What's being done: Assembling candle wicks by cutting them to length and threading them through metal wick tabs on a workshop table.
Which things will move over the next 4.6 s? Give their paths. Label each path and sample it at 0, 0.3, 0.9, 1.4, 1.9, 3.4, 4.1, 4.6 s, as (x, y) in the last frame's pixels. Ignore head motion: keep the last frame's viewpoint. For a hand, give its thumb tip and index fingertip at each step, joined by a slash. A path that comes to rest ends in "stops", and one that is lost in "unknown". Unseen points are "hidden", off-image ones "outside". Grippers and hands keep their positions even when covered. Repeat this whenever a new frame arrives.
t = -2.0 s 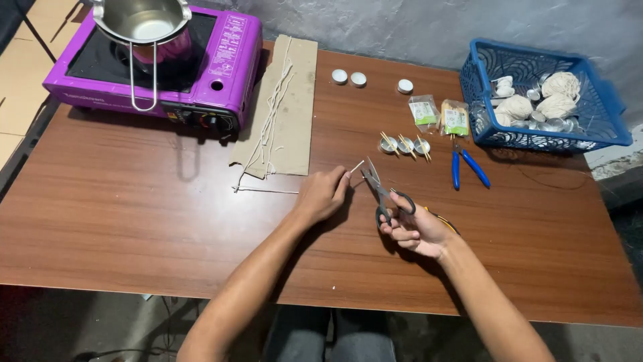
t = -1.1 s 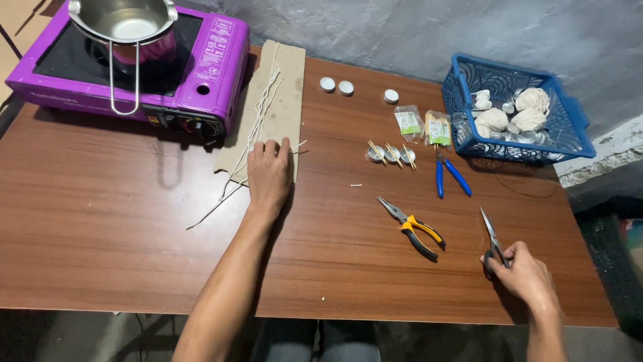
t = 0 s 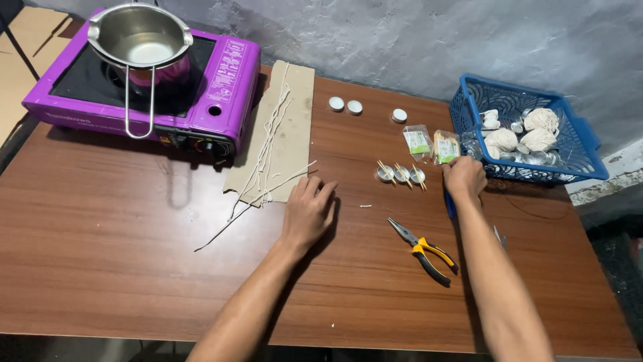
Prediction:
pair of wooden toothpicks: hidden hidden hidden (411, 211) (377, 222) (373, 219) (365, 202) (369, 211)
left hand: (332, 199)/(336, 187) (332, 200)/(335, 187) (330, 194)/(332, 183) (348, 206)/(353, 192) (360, 225)/(367, 220) (363, 220)/(366, 219) (351, 207)/(354, 207) (354, 216)/(357, 216)
right hand: (446, 167)/(449, 167) (441, 166)/(456, 166) (446, 170)/(466, 170) (420, 227)/(425, 226) (382, 228)/(385, 226) (386, 217)/(383, 218) (403, 216)/(407, 215) (399, 213)/(401, 215)

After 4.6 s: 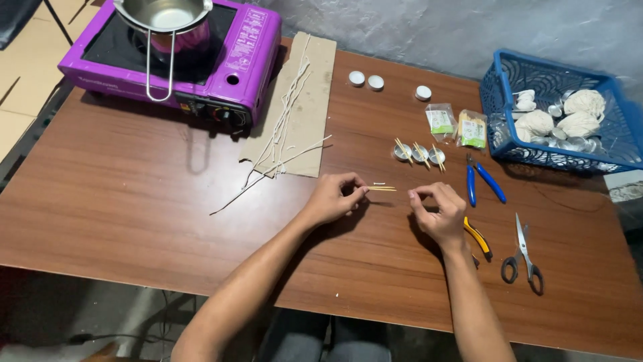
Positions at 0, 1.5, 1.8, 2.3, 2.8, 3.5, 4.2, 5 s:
short cut wick piece: (379, 183) (379, 183) (379, 183) (379, 183) (379, 183) (379, 183) (401, 178) (385, 183)
right hand: (410, 192)/(413, 194) (395, 194)/(391, 190) (393, 195)/(390, 192) (391, 194)/(387, 192) (390, 194)/(386, 195) (384, 189)/(386, 183) (407, 180)/(403, 180) (387, 189)/(386, 186)

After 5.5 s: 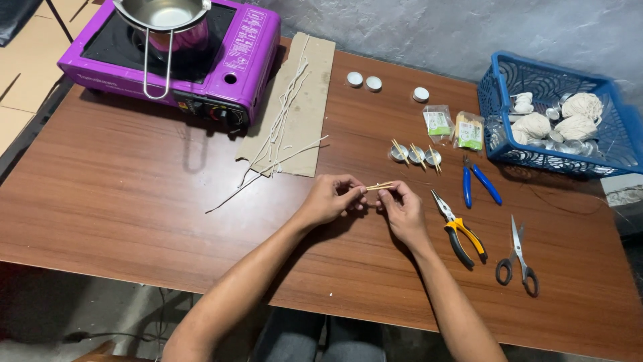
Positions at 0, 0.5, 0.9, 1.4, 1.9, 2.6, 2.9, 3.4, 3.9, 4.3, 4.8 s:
short cut wick piece: (379, 185) (379, 186) (372, 195) hidden hidden (374, 199) (374, 201) (374, 201) (371, 205) (375, 203) (376, 203)
pair of wooden toothpicks: (378, 187) (378, 188) (372, 195) (370, 199) (371, 200) stops
left hand: (365, 191)/(368, 192) (362, 191)/(366, 192) (363, 197)/(362, 199) (361, 199)/(363, 203) (362, 199)/(359, 204) (363, 202)/(366, 196) (361, 203)/(364, 199) (362, 210)/(365, 209) (366, 203)/(365, 209) (360, 206)/(361, 205) (365, 207)/(367, 206)
right hand: (382, 191)/(381, 190) (388, 193)/(394, 174) (380, 199)/(377, 193) (380, 202)/(377, 198) (378, 202)/(374, 198) (380, 199)/(375, 195) (378, 201)/(374, 197) stops

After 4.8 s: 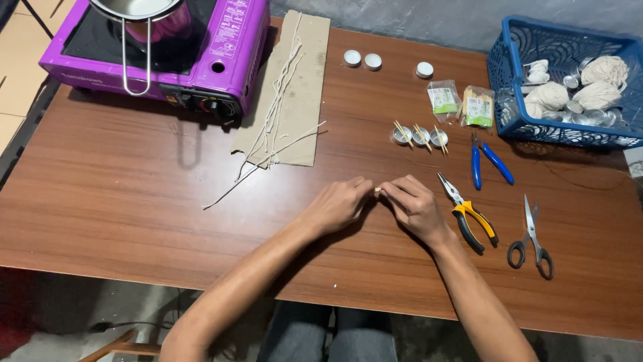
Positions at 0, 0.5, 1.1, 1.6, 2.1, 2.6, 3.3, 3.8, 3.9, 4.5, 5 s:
pair of wooden toothpicks: (378, 189) (377, 179) (382, 175) (384, 178) (384, 184) (381, 187) (385, 189) stops
left hand: (366, 195)/(369, 194) (364, 187)/(362, 188) (374, 180)/(371, 190) (371, 191)/(369, 192) (369, 196)/(370, 195) (370, 195)/(371, 196) (372, 195)/(378, 193) (373, 197)/(374, 200) (373, 194)/(373, 198) stops
right hand: (380, 191)/(377, 188) (410, 164)/(413, 156) (411, 181)/(410, 175) (399, 191)/(397, 190) (393, 192)/(391, 180) (389, 194)/(383, 183) (383, 195)/(380, 183) (387, 196)/(386, 191) (386, 196)/(386, 190) (385, 196)/(383, 188) (384, 199)/(382, 194)

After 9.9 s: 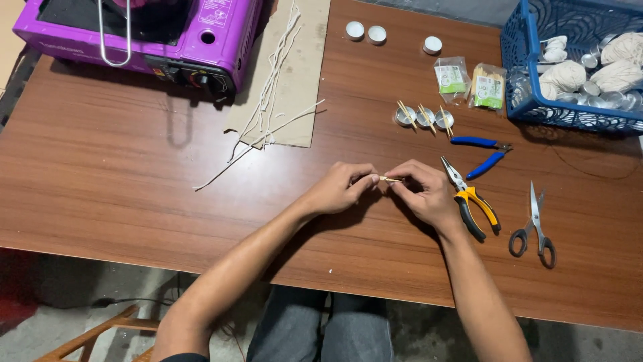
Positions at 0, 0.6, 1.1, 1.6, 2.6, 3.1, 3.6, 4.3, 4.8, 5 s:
short cut wick piece: (383, 178) (381, 198) (380, 180) (379, 177) stops
pair of wooden toothpicks: (389, 179) (386, 200) (385, 180) (386, 176) (385, 177) (385, 177) (386, 178) (386, 177) stops
blue-handled wire cutters: (486, 153) (486, 153) (486, 153) (486, 153) (486, 153) (481, 151) (487, 153) (564, 140) (584, 135) (604, 136)
left hand: (379, 178)/(372, 189) (373, 195)/(368, 207) (375, 181)/(376, 194) (376, 181)/(378, 194) (377, 178)/(377, 193) (375, 180)/(374, 193) (373, 183)/(375, 195) (371, 177)/(372, 194) stops
right hand: (390, 180)/(386, 176) (392, 194)/(391, 195) (382, 191)/(390, 190) (383, 185)/(390, 197) (393, 182)/(390, 170) (484, 152)/(499, 167) (494, 153)/(508, 154) (572, 132)/(565, 120) (599, 126)/(593, 113) (630, 123)/(618, 99)

